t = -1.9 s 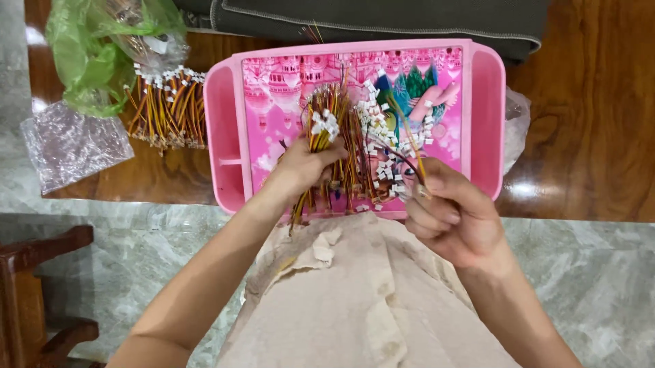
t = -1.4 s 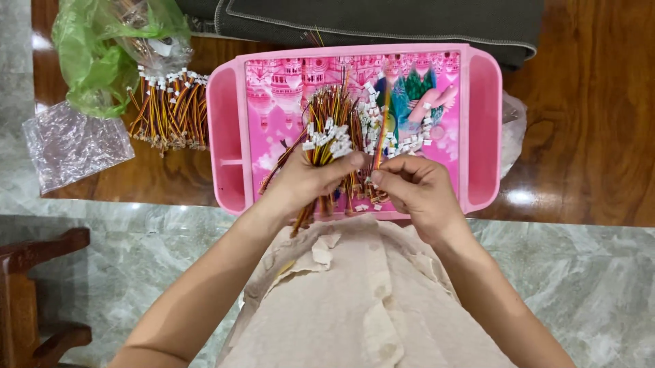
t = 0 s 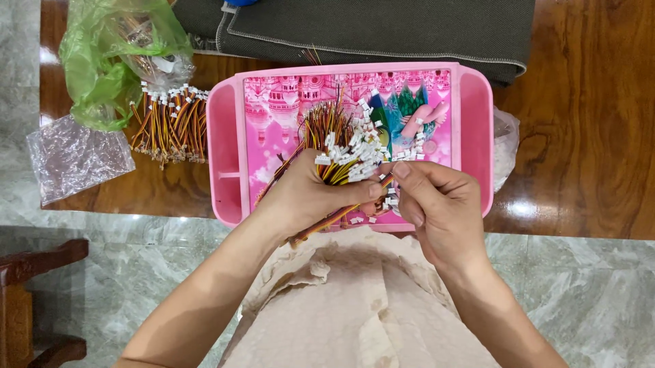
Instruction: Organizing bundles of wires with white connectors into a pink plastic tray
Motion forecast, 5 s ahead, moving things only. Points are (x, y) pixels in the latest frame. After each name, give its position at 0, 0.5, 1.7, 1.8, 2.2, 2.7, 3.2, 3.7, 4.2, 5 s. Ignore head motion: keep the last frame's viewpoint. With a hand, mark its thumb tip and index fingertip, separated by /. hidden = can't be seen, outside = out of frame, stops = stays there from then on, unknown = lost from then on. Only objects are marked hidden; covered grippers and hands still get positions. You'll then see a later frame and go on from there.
bundle of wires with white connectors: (330, 172) (332, 165) (347, 169) (349, 169) (347, 172) (354, 177) (352, 171) (345, 171) (343, 174) (260, 156)
red, yellow and black wire set: (338, 215) (370, 178) (370, 191) (370, 191) (319, 209) hidden hidden hidden hidden hidden
left hand: (383, 195)/(381, 184) (374, 184)/(374, 175) (370, 201)/(363, 197) (368, 201)/(361, 197) (364, 206)/(360, 199) (362, 201)/(363, 192) (363, 193)/(365, 194) (358, 191)/(354, 189) (352, 195)/(351, 193) (301, 165)/(297, 152)
right hand: (398, 163)/(387, 160) (399, 184)/(388, 162) (388, 191)/(384, 182) (389, 190)/(385, 181) (387, 197)/(382, 188) (384, 195)/(381, 188) (385, 186)/(383, 179) (375, 191)/(375, 186) (373, 190)/(372, 183) (317, 221)/(331, 222)

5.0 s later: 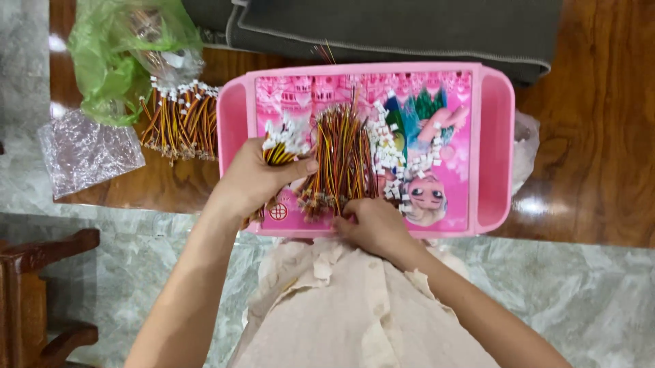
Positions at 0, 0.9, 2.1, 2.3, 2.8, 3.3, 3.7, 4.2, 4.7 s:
bundle of wires with white connectors: (274, 158) (309, 153) (338, 176) (339, 177) (329, 166) (348, 177) (354, 176) (356, 172) (359, 172)
red, yellow and black wire set: (340, 194) (352, 181) (329, 221) (330, 221) (323, 211) (331, 220) (334, 219) stops
left hand: (317, 168)/(312, 154) (351, 131)/(357, 132) (389, 203)/(382, 201) (388, 207)/(385, 202) (375, 193)/(375, 182) (388, 209)/(381, 204) (393, 214)/(383, 205) (389, 215)/(381, 207) (385, 216)/(376, 211)
right hand: (330, 221)/(344, 222) (355, 241)/(352, 241) (410, 179)/(395, 165) (403, 190)/(393, 171) (405, 191)/(393, 168) (402, 203)/(393, 187) stops

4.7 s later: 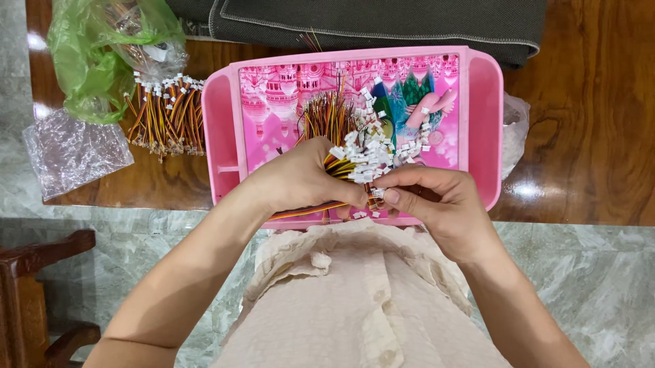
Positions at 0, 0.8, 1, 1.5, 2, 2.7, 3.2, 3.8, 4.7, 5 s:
bundle of wires with white connectors: (341, 166) (352, 174) (345, 176) (350, 169) (278, 172) (244, 172) (286, 183) (294, 183) (287, 199) (265, 159)
handful of small white connectors: hidden hidden hidden hidden (371, 182) (372, 159) (376, 155) (370, 168) (357, 195) (360, 228)
left hand: (368, 209)/(359, 204) (363, 198)/(362, 193) (359, 199)/(359, 201) (360, 191)/(356, 192) (312, 164)/(309, 185) (283, 178)/(273, 175) (294, 188)/(303, 179) (311, 180)/(316, 155) (316, 212)/(311, 174) (288, 138)/(293, 142)
right hand: (386, 193)/(380, 181) (380, 188)/(379, 183) (377, 190)/(372, 185) (372, 188)/(370, 183) (362, 200)/(370, 163) (349, 163)/(356, 150) (357, 150)/(368, 152) (370, 140)/(369, 142) (328, 171)/(331, 181) (323, 215)/(330, 231)

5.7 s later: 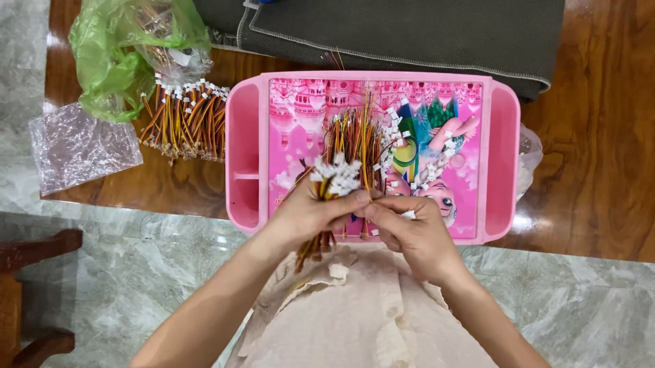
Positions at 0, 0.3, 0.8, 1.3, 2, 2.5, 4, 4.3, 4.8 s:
bundle of wires with white connectors: (324, 196) (304, 178) (306, 162) (349, 183) (344, 185) (344, 182) (353, 185) (353, 185) (362, 186)
red, yellow and black wire set: (366, 164) (389, 178) (351, 183) (363, 230) (358, 221) (385, 186) (291, 239) (293, 235) (300, 237)
handful of small white connectors: (407, 216) (433, 230) (405, 238) (453, 201) (433, 220) (426, 213) (431, 213) (433, 214) (430, 206)
left hand: (367, 196)/(363, 202) (337, 154)/(348, 156) (340, 133)/(348, 139) (406, 197)/(399, 199) (398, 194)/(399, 200) (389, 191)/(388, 200) (377, 214)/(372, 219) (381, 217)/(371, 225) (372, 213)/(364, 218)
right hand: (366, 209)/(360, 214) (391, 230)/(398, 255) (359, 236)/(353, 242) (404, 175)/(397, 176) (414, 177)/(404, 189) (436, 173)/(388, 167) (398, 202)/(393, 191) stops

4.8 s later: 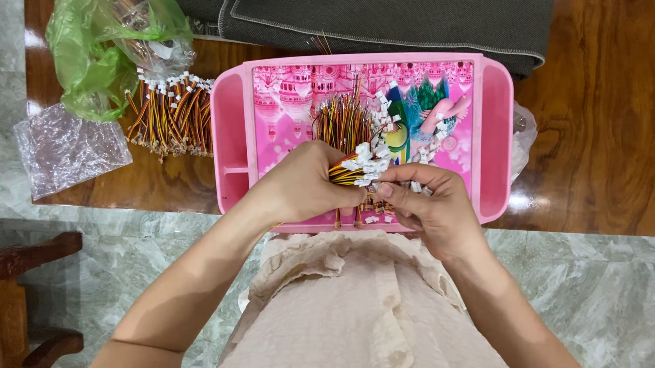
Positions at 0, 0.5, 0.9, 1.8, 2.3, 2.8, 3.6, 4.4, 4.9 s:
bundle of wires with white connectors: (346, 172) (344, 171) (343, 165) (345, 159) (346, 166) (349, 157) (349, 162) (331, 154) (267, 147)
handful of small white connectors: (418, 189) (414, 186) (405, 187) (397, 187) (394, 191) (398, 187) (395, 187) (406, 212) (420, 207)
left hand: (357, 199)/(350, 204) (360, 195)/(360, 198) (357, 191)/(356, 191) (348, 189)/(350, 182) (347, 190)/(348, 181) (351, 190)/(355, 175) (352, 187)/(355, 177) (347, 190)/(344, 192) (283, 177)/(278, 177)
right hand: (381, 190)/(382, 179) (380, 182)/(380, 173) (371, 182)/(370, 173) (367, 182)/(366, 174) (362, 189)/(361, 180) (369, 183)/(368, 175) (366, 183)/(368, 177) (379, 173)/(367, 174) (396, 164)/(385, 171)

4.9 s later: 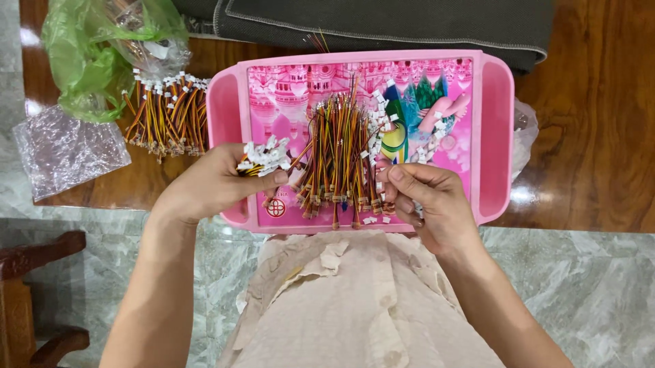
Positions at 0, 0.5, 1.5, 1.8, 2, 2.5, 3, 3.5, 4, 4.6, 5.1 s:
bundle of wires with white connectors: (252, 165) (296, 201) (206, 125) (136, 131) stops
red, yellow and black wire set: hidden hidden (309, 215) (309, 215) (309, 185) (289, 194) (318, 184) (311, 206) (321, 193) (295, 260) (283, 261)
handful of small white connectors: (418, 212) (441, 240) (478, 286) (455, 258) (427, 242) (414, 243) (400, 244) (384, 246) hidden hidden hidden
left hand: (279, 182)/(274, 181) (336, 218)/(329, 227) (234, 131)/(221, 123) (238, 103)/(232, 99) (324, 182)/(319, 184) (307, 178)/(305, 173) (341, 203)/(344, 198) (328, 194)/(348, 188) (342, 180)/(345, 180) (355, 202)/(362, 198) (351, 201)/(359, 197)
right hand: (393, 168)/(382, 175) (364, 183)/(349, 179) (480, 255)/(460, 252) (450, 226)/(434, 222) (415, 200)/(395, 209) (342, 210)/(330, 210) (338, 213)/(331, 217) (346, 217)/(340, 225) (342, 219)/(334, 219) (363, 180)/(357, 183) (365, 182)/(358, 181)

